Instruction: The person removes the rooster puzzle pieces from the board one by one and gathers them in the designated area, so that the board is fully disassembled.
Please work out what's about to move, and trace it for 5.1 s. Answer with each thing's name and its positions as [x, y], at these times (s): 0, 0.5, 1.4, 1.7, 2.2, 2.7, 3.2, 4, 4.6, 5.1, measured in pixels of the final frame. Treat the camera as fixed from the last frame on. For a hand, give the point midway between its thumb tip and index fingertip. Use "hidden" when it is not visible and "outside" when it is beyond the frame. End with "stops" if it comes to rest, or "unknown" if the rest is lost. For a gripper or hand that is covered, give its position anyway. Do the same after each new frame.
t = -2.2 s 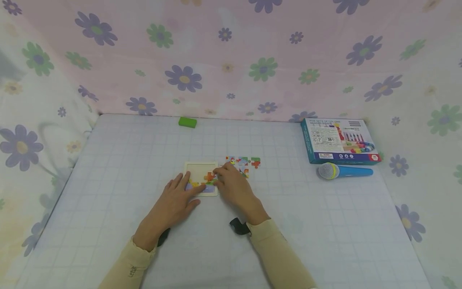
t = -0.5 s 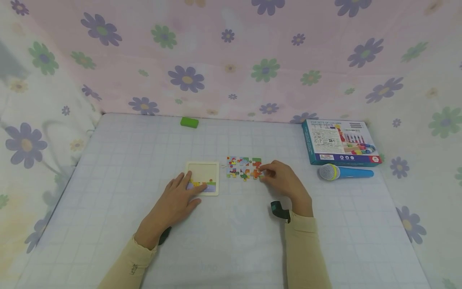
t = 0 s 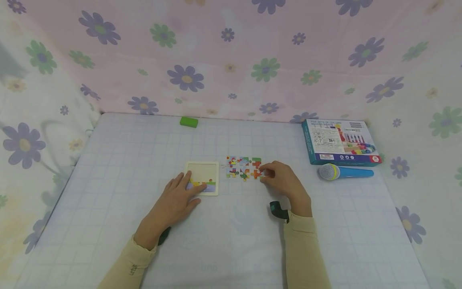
right hand: [265, 177] [266, 176] [265, 175] [265, 175] [265, 176] [265, 176] [262, 171] [217, 177] [198, 184] [197, 184]

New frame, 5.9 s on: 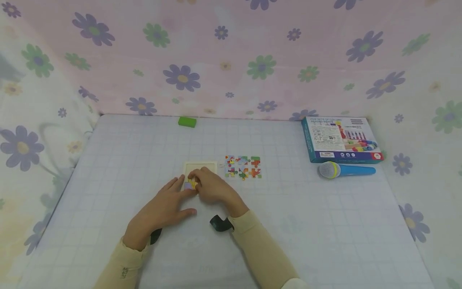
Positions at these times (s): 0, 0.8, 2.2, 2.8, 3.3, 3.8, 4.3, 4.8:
purple and yellow corner puzzle piece: [190, 185] [189, 184] [188, 184] [192, 182] [200, 180] [220, 179] [228, 185] [231, 184]
right hand: [196, 183] [196, 182] [193, 182] [198, 178] [206, 176] [226, 177] [234, 182] [239, 183]

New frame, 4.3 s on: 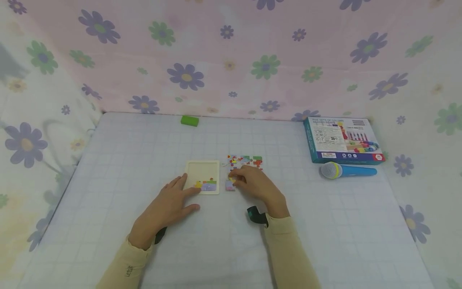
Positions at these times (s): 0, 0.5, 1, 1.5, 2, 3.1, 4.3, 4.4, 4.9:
right hand: [236, 182] [241, 183] [241, 186] [240, 185] [226, 180] [202, 187] [203, 186] [202, 185] [209, 181]

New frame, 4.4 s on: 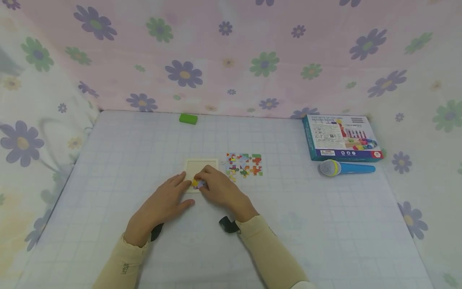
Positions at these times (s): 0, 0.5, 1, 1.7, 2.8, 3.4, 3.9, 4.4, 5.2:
yellow and blue edge puzzle piece: [198, 184] [204, 180] [219, 176] [237, 180] [244, 183] stops
right hand: [201, 184] [208, 179] [223, 176] [239, 181] [249, 186] [249, 185] [250, 185] [252, 185] [248, 181]

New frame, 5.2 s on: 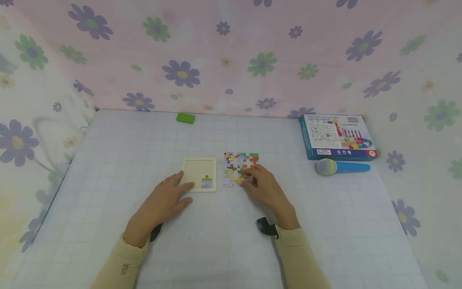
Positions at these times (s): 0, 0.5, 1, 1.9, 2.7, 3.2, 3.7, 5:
green and blue corner puzzle piece: [207, 183] [207, 183] [207, 183] [207, 182] [208, 182] [207, 183] [207, 183] [251, 178]
right hand: [246, 180] [224, 180] [212, 184] [210, 184] [210, 184] [210, 184] [211, 183] [253, 177]

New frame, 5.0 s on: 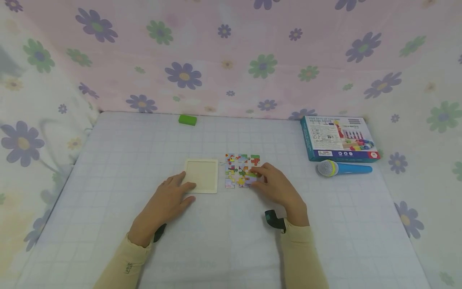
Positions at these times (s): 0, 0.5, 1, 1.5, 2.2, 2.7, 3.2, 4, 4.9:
right hand: [254, 178] [261, 182] [262, 184] stops

